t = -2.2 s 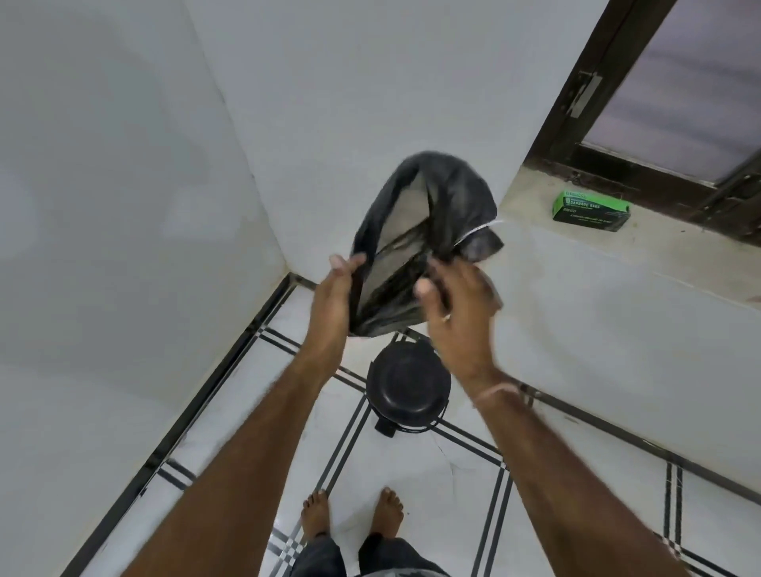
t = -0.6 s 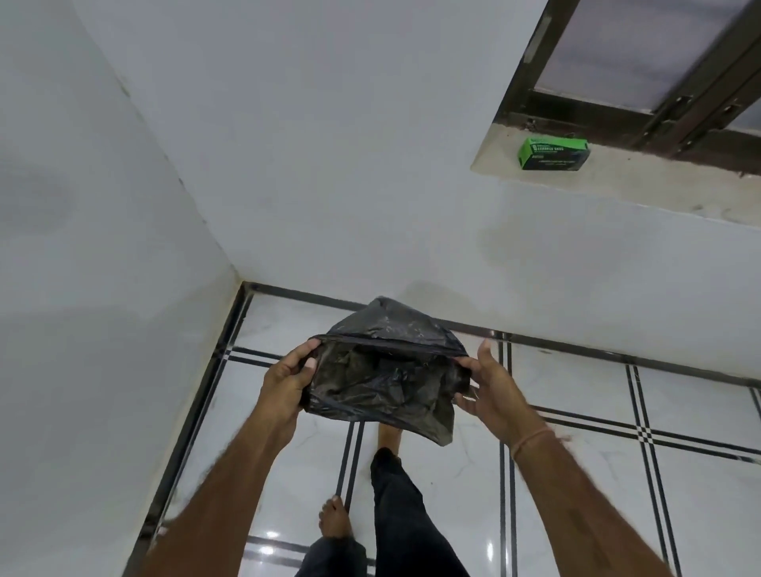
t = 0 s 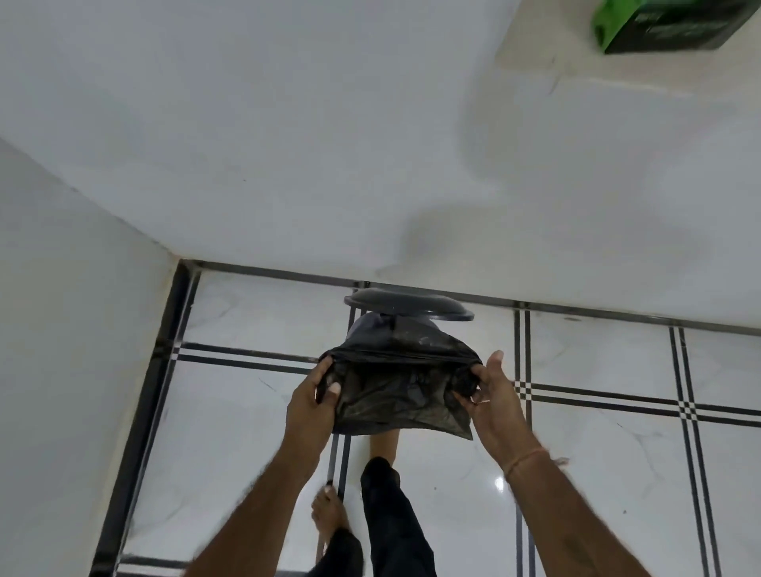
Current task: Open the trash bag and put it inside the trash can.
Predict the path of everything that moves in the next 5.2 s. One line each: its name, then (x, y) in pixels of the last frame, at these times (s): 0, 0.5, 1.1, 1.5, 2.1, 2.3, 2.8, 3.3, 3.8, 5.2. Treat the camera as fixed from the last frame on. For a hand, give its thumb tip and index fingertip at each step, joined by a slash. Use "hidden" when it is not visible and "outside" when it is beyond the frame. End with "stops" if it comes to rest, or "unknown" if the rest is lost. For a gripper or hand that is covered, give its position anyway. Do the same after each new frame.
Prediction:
black plastic trash bag: (400, 381) (395, 372) (397, 369) (393, 367) (401, 365) (399, 354) (395, 344) (393, 353) (395, 357) (394, 361)
left hand: (335, 386)/(331, 357) (351, 381)/(352, 363) (379, 368)/(377, 352) (335, 361)/(338, 350) (370, 337)/(368, 340) (367, 315)/(363, 327) (363, 318)/(359, 323) (343, 350)/(343, 350) (343, 375)/(345, 382) (353, 403)/(354, 401)
right hand: (494, 353)/(459, 364) (444, 341)/(440, 367) (426, 331)/(409, 355) (452, 340)/(436, 351) (446, 345)/(442, 342) (443, 327)/(442, 322) (447, 315)/(444, 342) (447, 366)/(443, 365) (452, 383)/(448, 389) (415, 426)/(409, 419)

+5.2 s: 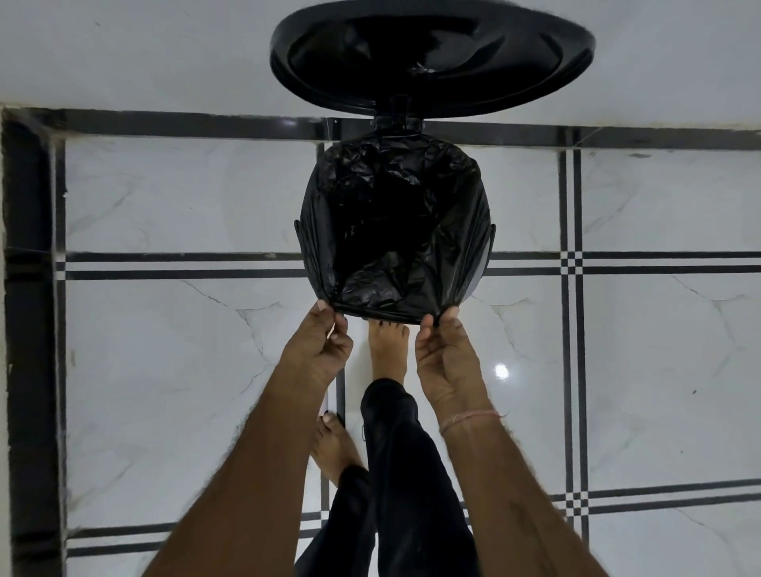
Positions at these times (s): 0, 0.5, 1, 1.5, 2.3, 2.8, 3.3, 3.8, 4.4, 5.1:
left hand: (335, 303)/(335, 299) (345, 306)/(342, 295) (313, 261)/(319, 264) (312, 251)/(319, 257) (299, 223)/(297, 238) (302, 194)/(306, 206) (291, 179)/(311, 194) (321, 148)/(323, 169) (342, 144)/(338, 167) (277, 174)/(291, 204)
right hand: (438, 325)/(426, 317) (449, 307)/(439, 305) (478, 273)/(473, 284) (485, 263)/(470, 265) (486, 231)/(472, 246) (489, 207)/(485, 220) (489, 180)/(479, 194) (460, 171)/(461, 185) (435, 143)/(437, 163) (501, 190)/(489, 207)

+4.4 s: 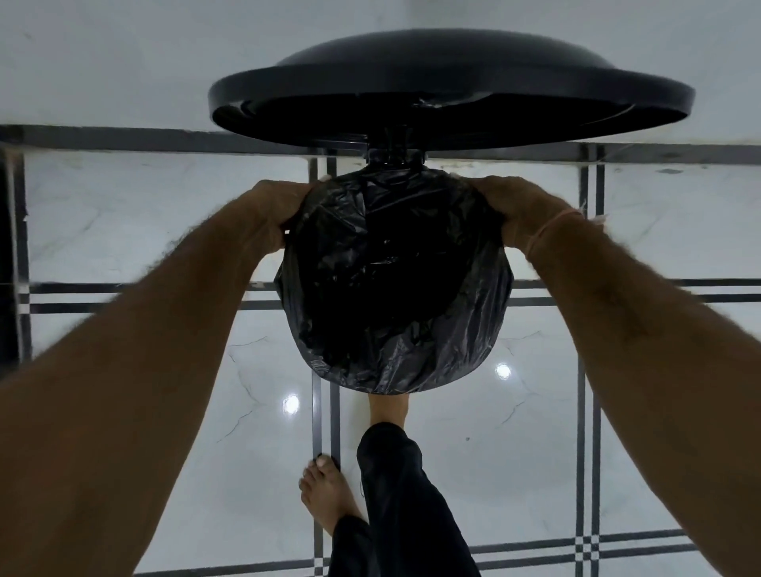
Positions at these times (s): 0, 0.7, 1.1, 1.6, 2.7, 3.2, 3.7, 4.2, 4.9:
left hand: (334, 180)/(329, 207) (253, 225)/(271, 260) (290, 331)/(319, 329) (311, 358)/(337, 358) (291, 312)/(310, 311) (290, 313)/(311, 313) (289, 310)/(310, 308) (274, 332)/(318, 329) (320, 363)/(342, 351)
right hand: (445, 179)/(447, 201) (524, 242)/(509, 260) (496, 312)/(477, 317) (474, 343)/(468, 344) (348, 249)/(348, 240) (379, 227)/(391, 218) (394, 304)/(414, 302) (396, 355)/(403, 328) (483, 362)/(440, 350)

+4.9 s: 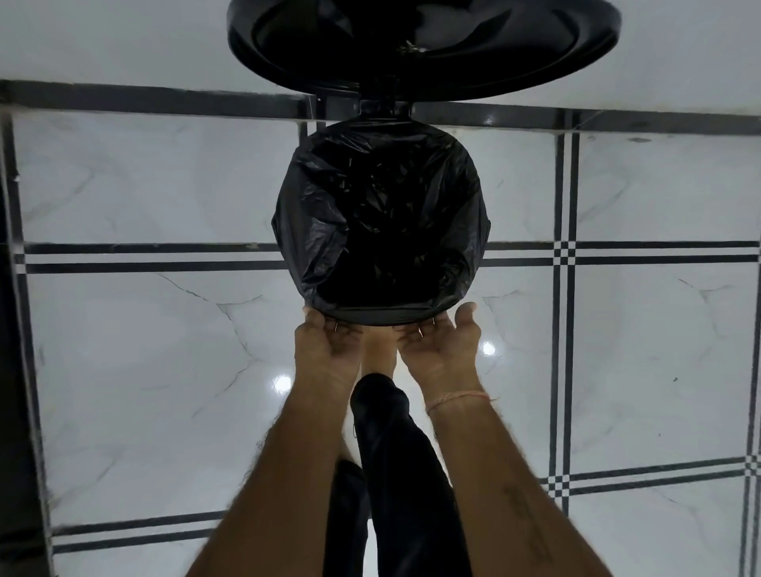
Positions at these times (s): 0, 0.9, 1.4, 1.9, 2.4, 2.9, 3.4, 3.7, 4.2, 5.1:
left hand: (314, 301)/(335, 290) (275, 261)/(316, 257) (292, 259)/(297, 257) (281, 198)/(294, 210) (290, 154)/(296, 173) (272, 156)/(275, 185) (314, 209)/(290, 191) (285, 150)/(297, 174) (328, 131)/(327, 141) (294, 140)/(299, 160)
right hand: (461, 296)/(424, 288) (490, 263)/(456, 264) (480, 233)/(466, 243) (483, 179)/(454, 202) (462, 151)/(454, 176) (465, 150)/(463, 173) (467, 149)/(469, 174) (463, 150)/(451, 173) (427, 129)/(429, 143) (424, 106)/(454, 147)

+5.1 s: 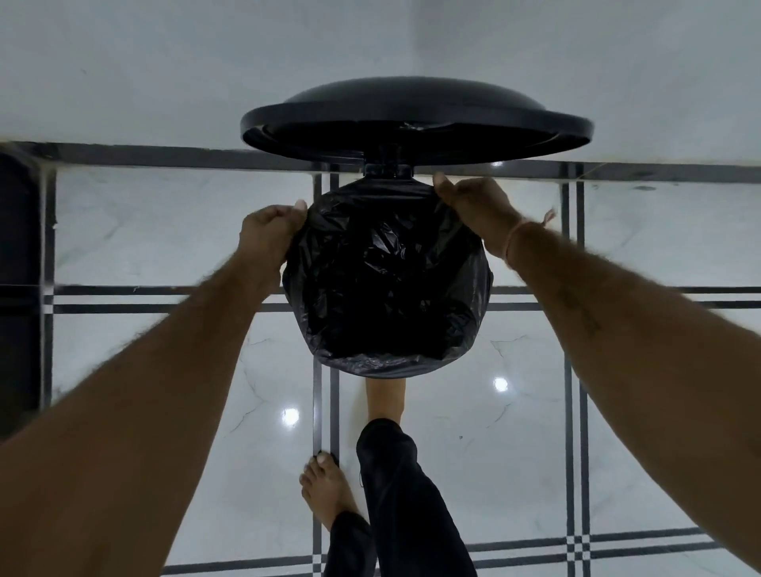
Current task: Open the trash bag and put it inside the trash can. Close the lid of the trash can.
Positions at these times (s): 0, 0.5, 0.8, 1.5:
black plastic trash bag: (388, 278) (420, 351) (420, 351) hidden
round black trash can lid: (416, 121) (417, 122) (421, 200) (388, 302)
left hand: (307, 202)/(311, 219) (237, 38)/(277, 109) (353, 160)/(341, 174) (360, 335)/(307, 276)
right hand: (429, 171)/(458, 208) (624, 44)/(557, 96) (490, 160)/(482, 179) (428, 320)/(476, 273)

